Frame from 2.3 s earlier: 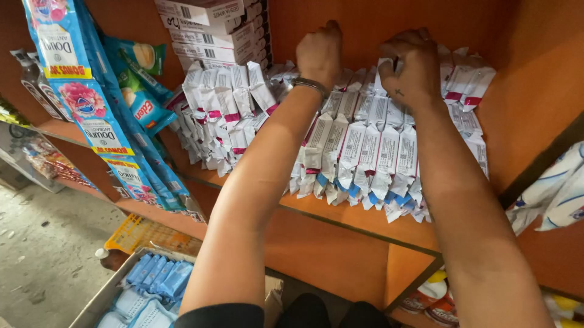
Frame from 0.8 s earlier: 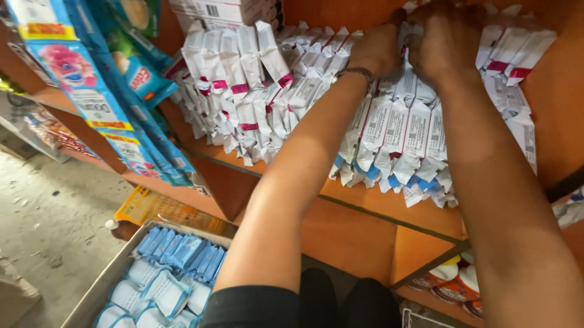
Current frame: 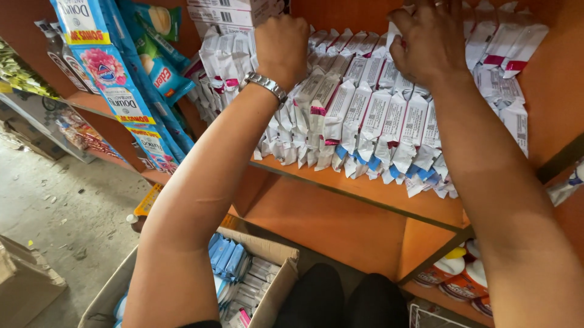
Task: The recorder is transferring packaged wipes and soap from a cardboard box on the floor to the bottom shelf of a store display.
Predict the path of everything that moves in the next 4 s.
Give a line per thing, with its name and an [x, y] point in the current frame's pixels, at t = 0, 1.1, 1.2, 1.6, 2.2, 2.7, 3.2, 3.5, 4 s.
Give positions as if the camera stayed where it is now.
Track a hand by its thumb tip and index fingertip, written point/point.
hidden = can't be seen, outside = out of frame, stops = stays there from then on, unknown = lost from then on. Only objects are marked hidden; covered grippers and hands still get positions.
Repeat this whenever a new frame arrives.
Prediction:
white and magenta soap packet: [394, 38] [400, 37] [400, 37] [407, 34] hidden hidden hidden hidden hidden
white and magenta soap packet: hidden [367, 34] [377, 28] [392, 24] [404, 24] [397, 33] [387, 34] [382, 34] [386, 31]
white and magenta soap packet: [268, 54] [268, 54] [268, 54] [268, 54] [268, 54] [268, 54] [266, 53] [265, 51] [293, 29]
left hand: [296, 50]/[297, 45] [369, 36]/[364, 8] [381, 32]/[377, 8] [393, 31]/[396, 5] [402, 52]/[401, 18] [396, 51]/[396, 26] [297, 25]/[296, 13] [275, 77]/[274, 34] [272, 58]/[280, 48]
right hand: [407, 42]/[399, 26] [416, 33]/[405, 18] [420, 29]/[416, 20] [429, 27]/[411, 14] [420, 28]/outside [392, 22]/[398, 18] [387, 25]/[395, 19] [387, 18]/[395, 15] [387, 27]/[390, 11]

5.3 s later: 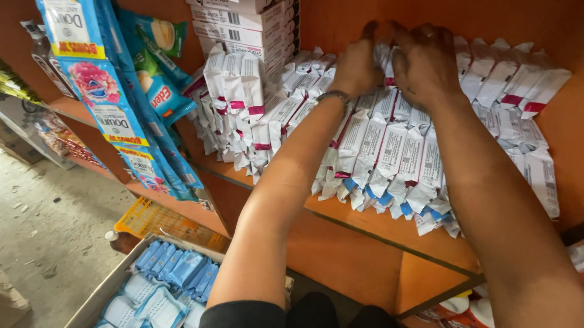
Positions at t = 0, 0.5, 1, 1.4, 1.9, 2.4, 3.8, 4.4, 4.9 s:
white and magenta soap packet: [382, 60] [383, 61] [374, 66] [374, 64] [372, 66] [374, 64] hidden hidden hidden
white and magenta soap packet: [253, 84] [253, 84] [255, 96] [256, 105] [297, 70] [360, 60] [363, 66] stops
white and magenta soap packet: [235, 81] [235, 81] [235, 81] [235, 81] [235, 81] [235, 81] hidden [240, 68] [320, 57]
left hand: [374, 71]/[376, 37] [386, 73]/[380, 53] [278, 69]/[278, 53] [269, 82]/[248, 69] [306, 43]/[290, 14] [358, 53]/[350, 44] [276, 69]/[259, 14] [252, 91]/[238, 78] [317, 60]/[304, 39]
right hand: [400, 54]/[395, 25] [387, 63]/[381, 48] [383, 64]/[382, 53] [379, 71]/[381, 53] [381, 66]/[378, 48] [390, 65]/[379, 38] [381, 69]/[372, 48] [371, 75]/[365, 48] [378, 70]/[368, 47]

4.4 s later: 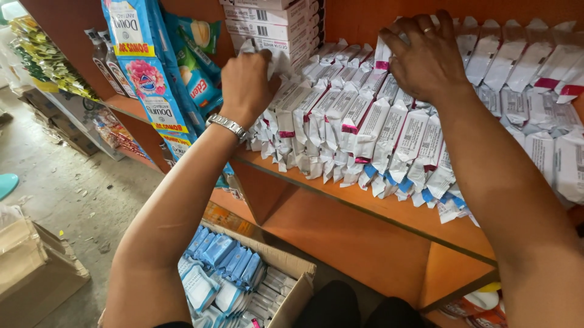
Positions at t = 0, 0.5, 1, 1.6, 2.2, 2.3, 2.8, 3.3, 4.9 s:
white and magenta soap packet: [267, 56] [342, 43] [370, 42] [385, 37] [372, 51] [372, 50] [371, 50] [375, 48] hidden
white and magenta soap packet: [246, 47] [246, 47] [246, 47] [246, 47] [253, 55] [254, 56] [277, 53] [351, 22] hidden
left hand: [279, 79]/[266, 66] [339, 47]/[327, 28] [375, 45]/[372, 31] [383, 52]/[386, 20] [271, 54]/[241, 12] [270, 64]/[223, 15] [280, 56]/[269, 36] [353, 37]/[348, 16] [237, 191]/[238, 165]
right hand: [394, 60]/[388, 33] [400, 55]/[391, 32] [401, 57]/[394, 28] [407, 63]/[385, 42] [398, 66]/[380, 49] [397, 67]/[380, 49] [394, 69]/[377, 47] [400, 66]/[380, 44] unknown

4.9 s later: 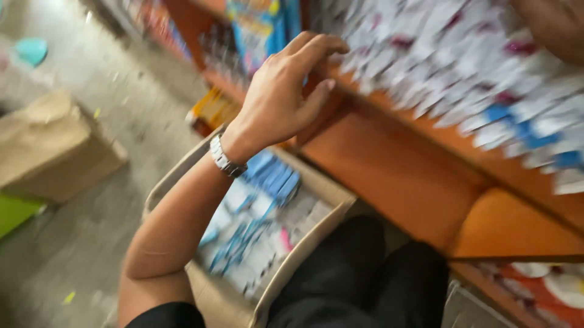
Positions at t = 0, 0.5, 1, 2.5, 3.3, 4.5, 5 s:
white and magenta soap packet: hidden [277, 234] [293, 236] [431, 54] outside outside hidden
left hand: [328, 86]/[343, 48] [279, 206]/[278, 195] [295, 238]/[285, 224] [423, 107]/[393, 58] [509, 26]/[484, 15] [504, 25]/[485, 11] [459, 64]/[460, 14]

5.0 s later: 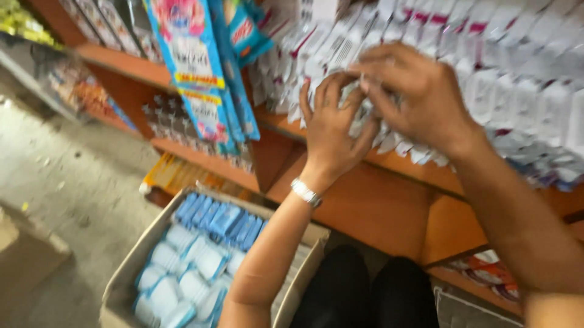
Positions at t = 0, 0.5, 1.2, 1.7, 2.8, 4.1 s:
white and magenta soap packet: hidden hidden hidden [292, 289] [278, 279] outside
left hand: [374, 115]/[362, 80] [276, 252]/[273, 249] [298, 289]/[283, 284] [300, 295]/[292, 291] [280, 284]/[272, 275] [404, 88]/[396, 66]
right hand: [364, 86]/[355, 67] [278, 254]/[265, 240] [294, 272]/[285, 272] [295, 272]/[287, 271] [286, 261]/[286, 238] outside

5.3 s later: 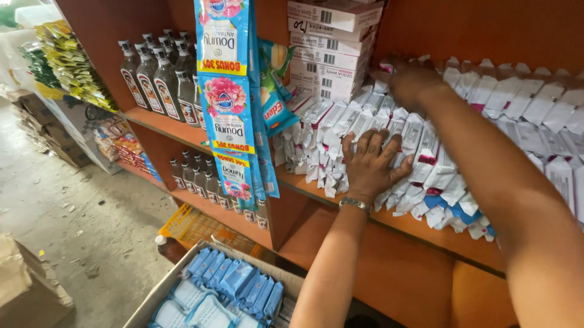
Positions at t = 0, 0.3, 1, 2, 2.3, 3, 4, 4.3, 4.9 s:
white and magenta soap packet: hidden hidden hidden outside outside [340, 256] [379, 60] [368, 62] [371, 68]
left hand: [409, 156]/[397, 139] [404, 159]/[395, 132] [303, 295]/[297, 279] outside outside [313, 264]/[307, 264] [408, 155]/[392, 145] stops
right hand: [392, 92]/[369, 72] [393, 89]/[381, 59] [323, 302]/[315, 295] outside outside [353, 288]/[359, 242] [371, 83]/[383, 44] [363, 87]/[376, 62] [366, 79]/[379, 69]

